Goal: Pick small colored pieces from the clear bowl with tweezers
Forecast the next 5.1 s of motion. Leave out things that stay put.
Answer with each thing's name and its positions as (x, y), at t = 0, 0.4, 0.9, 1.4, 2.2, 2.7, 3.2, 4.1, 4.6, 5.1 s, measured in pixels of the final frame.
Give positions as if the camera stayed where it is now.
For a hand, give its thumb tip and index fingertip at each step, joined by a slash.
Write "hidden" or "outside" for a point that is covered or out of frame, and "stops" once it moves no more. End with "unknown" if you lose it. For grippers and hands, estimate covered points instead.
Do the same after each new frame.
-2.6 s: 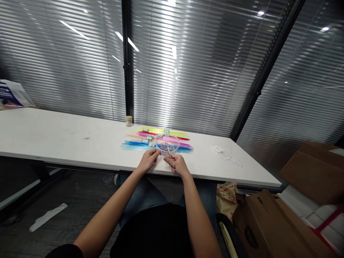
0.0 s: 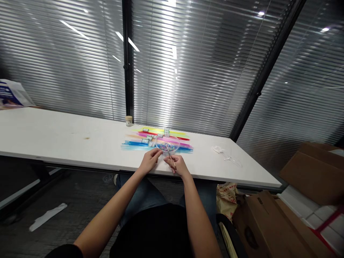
left hand: (162, 151)/(162, 155) (162, 151)/(162, 155) (162, 150)/(162, 152) (164, 147)/(164, 148) stops

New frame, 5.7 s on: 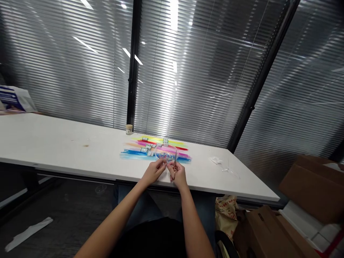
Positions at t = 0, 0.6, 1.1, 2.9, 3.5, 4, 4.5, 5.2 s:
left hand: (166, 164)/(167, 166) (165, 157)/(165, 157) (163, 157)/(164, 155) (167, 160)/(172, 161) (166, 154)/(169, 152) (161, 163)/(171, 159) (165, 158)/(169, 160) unknown

